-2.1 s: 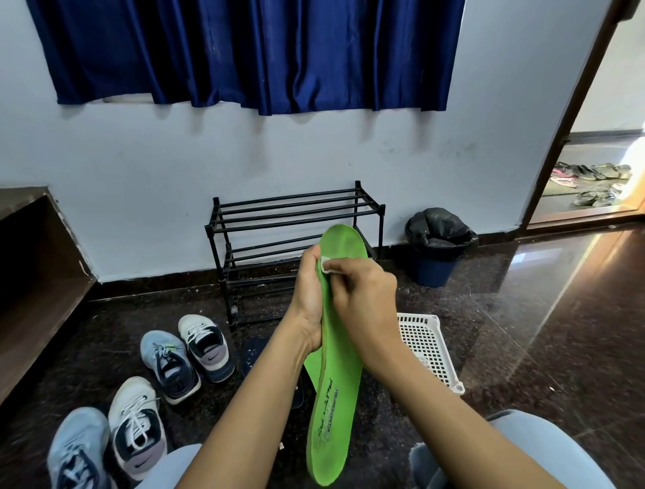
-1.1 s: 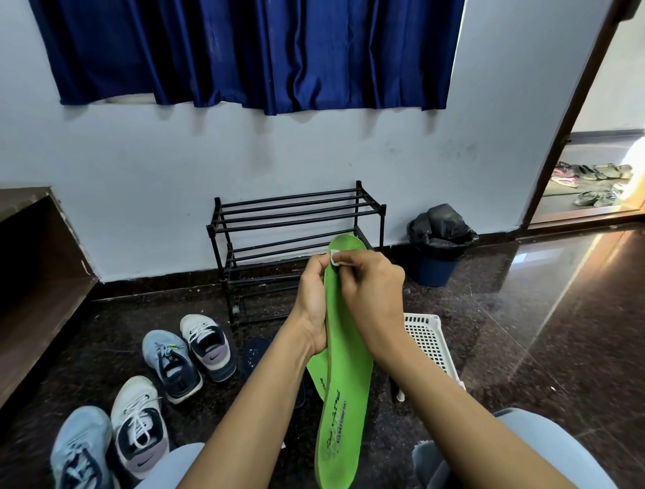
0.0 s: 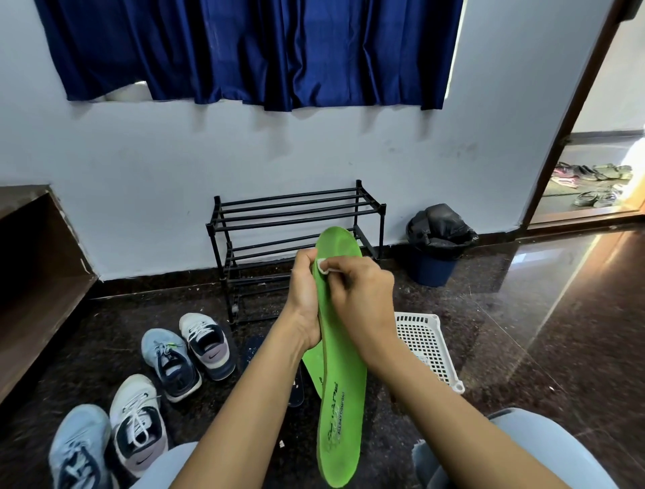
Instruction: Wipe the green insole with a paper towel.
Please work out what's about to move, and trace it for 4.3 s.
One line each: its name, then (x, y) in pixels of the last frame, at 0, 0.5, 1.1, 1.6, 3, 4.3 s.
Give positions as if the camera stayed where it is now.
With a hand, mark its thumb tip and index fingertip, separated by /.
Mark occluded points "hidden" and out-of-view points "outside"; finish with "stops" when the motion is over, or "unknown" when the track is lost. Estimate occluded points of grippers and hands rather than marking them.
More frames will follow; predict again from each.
green insole: (343, 357) (347, 360) (347, 361) (348, 363) (356, 361) (354, 360)
folded white paper towel: (322, 266) (330, 258) (330, 262) (330, 262) (345, 245) (350, 244)
left hand: (320, 255)/(354, 274) (326, 256)/(358, 276) (326, 256)/(351, 273) (329, 258)/(359, 277) (336, 258)/(370, 279) (338, 257)/(367, 280)
right hand: (334, 273)/(321, 263) (340, 266)/(329, 255) (338, 269)/(327, 256) (339, 270)/(328, 257) (355, 251)/(344, 241) (361, 250)/(350, 239)

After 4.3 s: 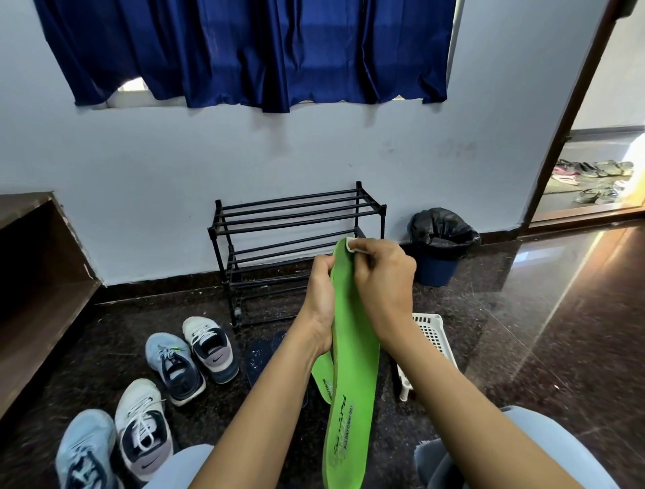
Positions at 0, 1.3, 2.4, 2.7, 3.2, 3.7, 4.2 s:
green insole: (356, 361) (348, 354) (345, 349) (344, 349) (346, 349) (350, 326) (347, 326)
folded white paper towel: (351, 245) (353, 250) (350, 266) (347, 272) (344, 263) (368, 223) (357, 313)
left hand: (338, 259)/(368, 281) (330, 254)/(357, 271) (322, 253)/(344, 272) (320, 252)/(342, 271) (320, 254)/(336, 270) (309, 253)/(342, 260) (314, 275)/(334, 280)
right hand: (361, 251)/(350, 241) (367, 257)/(356, 250) (361, 272)/(353, 269) (357, 283)/(352, 280) (357, 271)/(348, 269) (363, 217)/(362, 221) (354, 314)/(354, 313)

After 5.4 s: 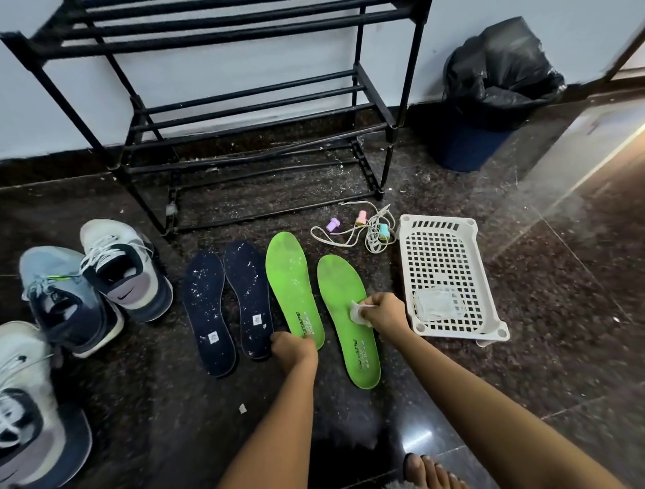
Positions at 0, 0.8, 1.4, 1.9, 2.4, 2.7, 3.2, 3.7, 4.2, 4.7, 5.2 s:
green insole: (293, 290) (277, 252) hidden hidden hidden hidden hidden hidden hidden hidden hidden
folded white paper towel: (360, 314) (360, 244) (423, 106) hidden hidden hidden hidden hidden hidden hidden hidden
left hand: (313, 338)/(289, 341) (288, 313)/(302, 279) (69, 110)/(278, 161) unknown
right hand: (357, 309)/(361, 312) (359, 246)/(361, 244) (459, 136)/(410, 98) unknown

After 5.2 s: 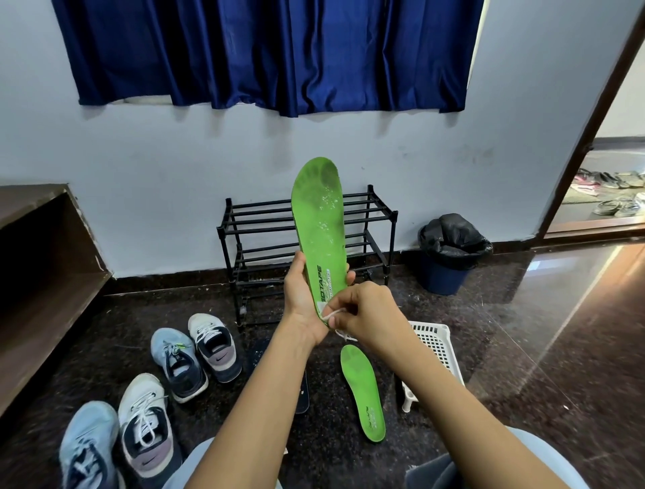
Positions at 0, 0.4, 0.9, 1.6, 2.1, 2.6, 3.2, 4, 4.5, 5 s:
folded white paper towel: (326, 312) (324, 301) (318, 301) (314, 301) (317, 293) (317, 289) (325, 282) (316, 289) (315, 289) (321, 291)
right hand: (332, 320)/(320, 311) (326, 312)/(318, 303) (322, 309)/(313, 303) (320, 310)/(309, 302) (326, 303)/(314, 294) (325, 297)/(315, 290) (331, 290)/(321, 283) (325, 297)/(314, 289) (325, 298)/(314, 290) (329, 300)/(319, 292)

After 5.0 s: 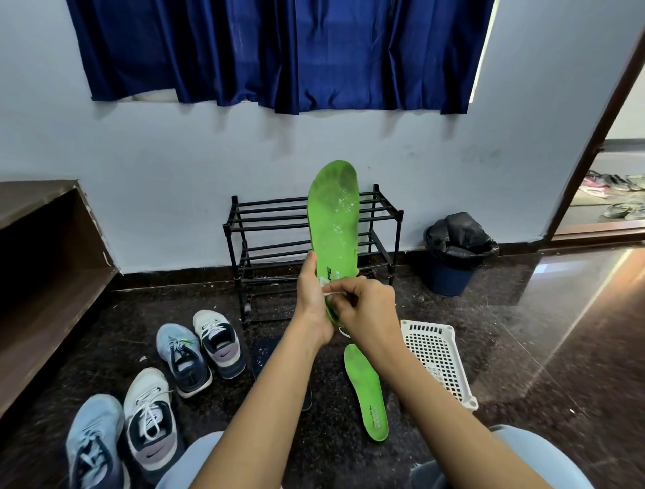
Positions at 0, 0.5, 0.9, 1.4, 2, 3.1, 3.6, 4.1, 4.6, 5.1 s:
green insole: (335, 242) (342, 243) (321, 239) (317, 239) (317, 234) (331, 238) (339, 244) (329, 235) (356, 242) (331, 231)
folded white paper towel: (326, 287) (332, 284) (322, 309) (327, 311) (329, 311) (330, 303) (338, 278) (332, 306) (349, 267) (334, 309)
left hand: (316, 250)/(354, 266) (322, 251)/(361, 269) (304, 247)/(347, 262) (299, 246)/(344, 257) (300, 244)/(343, 256) (315, 245)/(355, 261) (318, 254)/(359, 265) (311, 249)/(350, 255) (334, 259)/(372, 264) (304, 239)/(354, 252)
right hand: (335, 296)/(325, 288) (339, 294)/(329, 286) (330, 314)/(316, 310) (338, 310)/(321, 307) (339, 313)/(323, 309) (336, 308)/(327, 303) (350, 291)/(337, 289) (338, 306)/(325, 307) (359, 278)/(349, 276) (342, 311)/(331, 309)

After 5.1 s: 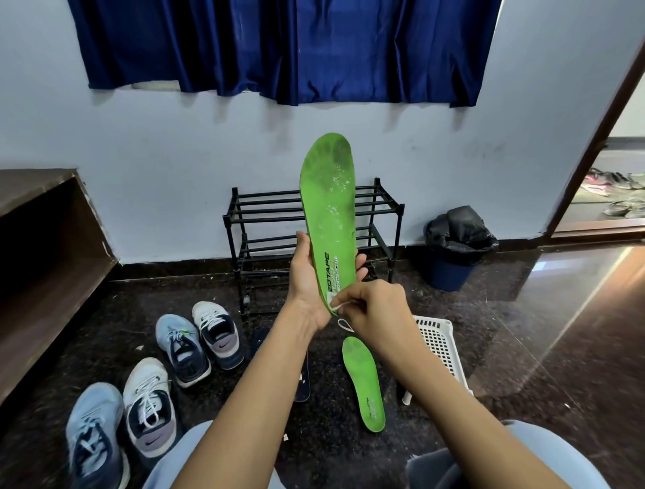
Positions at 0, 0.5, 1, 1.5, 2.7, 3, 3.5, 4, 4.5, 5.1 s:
green insole: (332, 222) (349, 228) (318, 209) (352, 218) (339, 226) (340, 232) (336, 226) (343, 233) (341, 237) (353, 241)
folded white paper towel: (334, 300) (348, 257) (334, 293) (346, 271) (351, 251) (349, 271) (356, 307) (347, 271) (338, 274) (335, 268)
left hand: (305, 230)/(354, 244) (327, 236)/(374, 251) (294, 225)/(345, 233) (325, 231)/(374, 261) (316, 239)/(367, 253) (318, 242)/(364, 256) (319, 238)/(356, 242) (322, 239)/(374, 253) (322, 243)/(364, 248) (326, 244)/(368, 253)
right hand: (342, 302)/(331, 300) (356, 266)/(346, 265) (344, 292)/(329, 290) (343, 271)/(340, 259) (352, 275)/(355, 276) (361, 283)/(353, 278) (373, 301)/(352, 299) (351, 278)/(341, 274) (345, 283)/(334, 283) (344, 277)/(333, 272)

